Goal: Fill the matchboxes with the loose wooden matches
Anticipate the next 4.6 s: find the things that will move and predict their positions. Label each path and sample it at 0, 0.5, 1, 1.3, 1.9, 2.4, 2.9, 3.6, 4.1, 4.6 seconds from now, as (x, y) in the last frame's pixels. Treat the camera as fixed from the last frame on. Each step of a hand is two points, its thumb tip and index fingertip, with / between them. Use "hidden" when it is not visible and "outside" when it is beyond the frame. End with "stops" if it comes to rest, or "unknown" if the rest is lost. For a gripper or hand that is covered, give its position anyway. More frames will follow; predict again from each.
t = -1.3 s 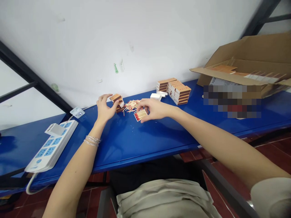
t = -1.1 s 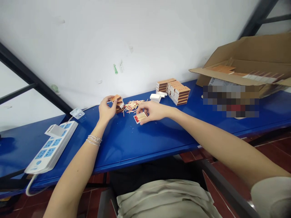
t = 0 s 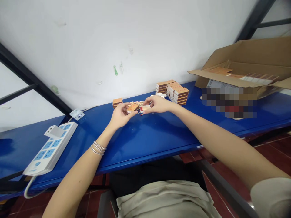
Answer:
orange matchbox sleeve: (132, 108) (130, 111) (131, 110) (132, 110) (132, 107) (134, 108) (133, 108) (137, 109) (135, 109) (145, 96)
left hand: (138, 112)/(133, 104) (141, 113)/(133, 111) (133, 103)/(136, 114) (133, 104)/(135, 114) (130, 101)/(134, 111) (132, 101)/(137, 110) (131, 102)/(136, 110) (134, 103)/(138, 115) (130, 102)/(138, 112) (126, 100)/(133, 112)
right hand: (143, 114)/(143, 107) (141, 117)/(140, 109) (139, 117)/(138, 108) (139, 115)/(139, 106) (135, 112)/(136, 106) (138, 109)/(136, 105) (137, 108)/(137, 104) (137, 99)/(133, 104) (133, 113)/(132, 101) (145, 102)/(146, 96)

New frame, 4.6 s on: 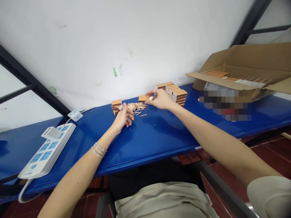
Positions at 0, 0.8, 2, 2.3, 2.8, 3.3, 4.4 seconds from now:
orange matchbox sleeve: (144, 98) (168, 78) (172, 75) (167, 77) (160, 86) (152, 88) (153, 85)
closed orange matchbox: (161, 85) (161, 85) (160, 81) (155, 83) (147, 88) (151, 90) (153, 88)
left hand: (126, 101)/(133, 114) (160, 110)/(157, 100) (159, 84)/(157, 78) (153, 87)/(149, 78) (146, 92)/(146, 84) (149, 96)/(150, 86) (149, 92)/(149, 84)
right hand: (144, 104)/(145, 98) (169, 83)/(171, 76) (173, 80)/(174, 73) (170, 81)/(172, 75) (162, 90)/(162, 84) (154, 93)/(152, 87) (157, 89)/(156, 82)

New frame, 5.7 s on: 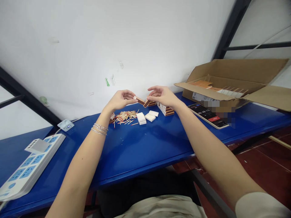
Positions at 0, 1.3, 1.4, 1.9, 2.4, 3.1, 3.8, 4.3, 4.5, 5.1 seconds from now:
orange matchbox sleeve: (147, 102) (159, 90) (159, 90) (159, 90) (153, 93) (151, 95) stops
closed orange matchbox: (140, 101) (143, 97) (144, 93) (147, 94) (149, 99) (152, 105) stops
left hand: (138, 102)/(136, 97) (141, 97)/(139, 94) (142, 95)/(141, 91) (150, 95)/(148, 94) (154, 97)/(152, 92) (153, 109)/(149, 106) (146, 127)/(145, 109) (134, 113)/(130, 104) (113, 111)/(104, 106) (112, 112)/(108, 107)
right hand: (146, 99)/(147, 91) (160, 85)/(163, 79) (161, 84)/(164, 79) (162, 83)/(165, 81) (156, 90)/(157, 87) (157, 90)/(158, 86) (153, 116)/(148, 110) (152, 111)/(146, 108) (132, 125)/(130, 121) (138, 126)/(137, 124)

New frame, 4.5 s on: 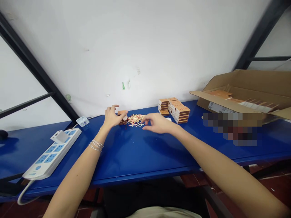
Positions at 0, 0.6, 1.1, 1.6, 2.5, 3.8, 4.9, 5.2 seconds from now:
orange matchbox sleeve: (122, 113) (123, 111) (134, 131) (120, 113) stops
red-tipped wooden match: hidden hidden (145, 128) (145, 129) (147, 145) stops
red-tipped wooden match: hidden hidden hidden hidden (138, 127) (139, 138) stops
red-tipped wooden match: hidden hidden hidden hidden hidden (138, 129) (139, 131) (139, 138)
left hand: (126, 112)/(119, 106) (125, 113)/(122, 108) (138, 138)/(136, 129) (123, 117)/(118, 110) (138, 130)/(138, 127) (135, 129)/(135, 127) (136, 132)/(135, 130) (136, 132)/(137, 130)
right hand: (144, 128)/(143, 123) (149, 129)/(148, 127) (151, 128)/(148, 129) (149, 130)/(147, 128) (142, 126)/(140, 127) (143, 133)/(143, 132) (143, 132)/(142, 133) (147, 144)/(144, 136)

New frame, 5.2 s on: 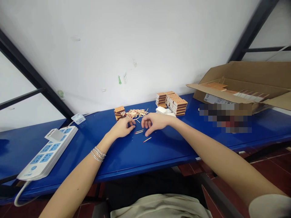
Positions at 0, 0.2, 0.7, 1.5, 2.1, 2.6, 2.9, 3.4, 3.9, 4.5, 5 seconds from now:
red-tipped wooden match: (147, 139) (147, 140) (135, 138) (138, 134) stops
red-tipped wooden match: hidden hidden hidden hidden (138, 121) (140, 125) (139, 126) (139, 130) (139, 130) (139, 130) hidden
red-tipped wooden match: hidden hidden hidden hidden hidden hidden hidden (133, 121) (137, 119) (139, 126) (139, 130)
left hand: (135, 126)/(136, 125) (135, 127)/(135, 126) (126, 115)/(125, 116) (127, 117)/(127, 119) (133, 122)/(134, 120) (133, 121)/(133, 122) (136, 127)/(137, 128) (132, 122)/(130, 122) (135, 120)/(134, 121) (129, 122)/(130, 122) (133, 123)/(134, 124)
right hand: (146, 137)/(143, 130) (150, 141)/(149, 137) (139, 137)/(134, 136) (141, 132)/(140, 132) (141, 121)/(141, 123) (145, 124)/(144, 126) (143, 125)/(142, 125) (143, 126)/(141, 125) (138, 121)/(138, 121) (140, 127)/(138, 128) (139, 125)/(138, 125)

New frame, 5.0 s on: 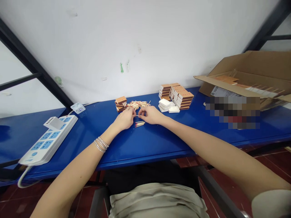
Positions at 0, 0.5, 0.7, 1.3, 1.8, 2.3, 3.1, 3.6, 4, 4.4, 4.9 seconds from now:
red-tipped wooden match: (137, 115) (139, 123) (140, 123) hidden hidden hidden hidden hidden hidden hidden hidden
red-tipped wooden match: hidden (133, 115) (137, 115) (136, 122) (139, 125) hidden hidden hidden hidden hidden hidden
red-tipped wooden match: hidden hidden hidden (124, 115) (134, 116) (140, 119) (142, 122) (142, 122) hidden hidden hidden
red-tipped wooden match: hidden hidden hidden hidden hidden (146, 108) (141, 118) (139, 123) (140, 123) hidden hidden
red-tipped wooden match: hidden hidden hidden hidden hidden hidden hidden (146, 108) (139, 112) (139, 122) (140, 123)
left hand: (134, 115)/(135, 116) (131, 115)/(131, 116) (136, 115)/(136, 117) (123, 115)/(122, 116) (131, 118)/(132, 119) (137, 118)/(134, 120) (132, 119)/(134, 120) (136, 120)/(142, 122) (130, 119)/(137, 119) (130, 119)/(136, 118) (134, 120)/(140, 122)
right hand: (140, 117)/(139, 117) (141, 121)/(140, 120) (140, 116)/(138, 113) (140, 120)/(137, 121) (147, 112)/(145, 113) (148, 108)/(148, 109) (146, 118)/(144, 119) (147, 113)/(147, 114) (142, 112)/(138, 113) (142, 117)/(141, 117) (147, 109)/(146, 110)

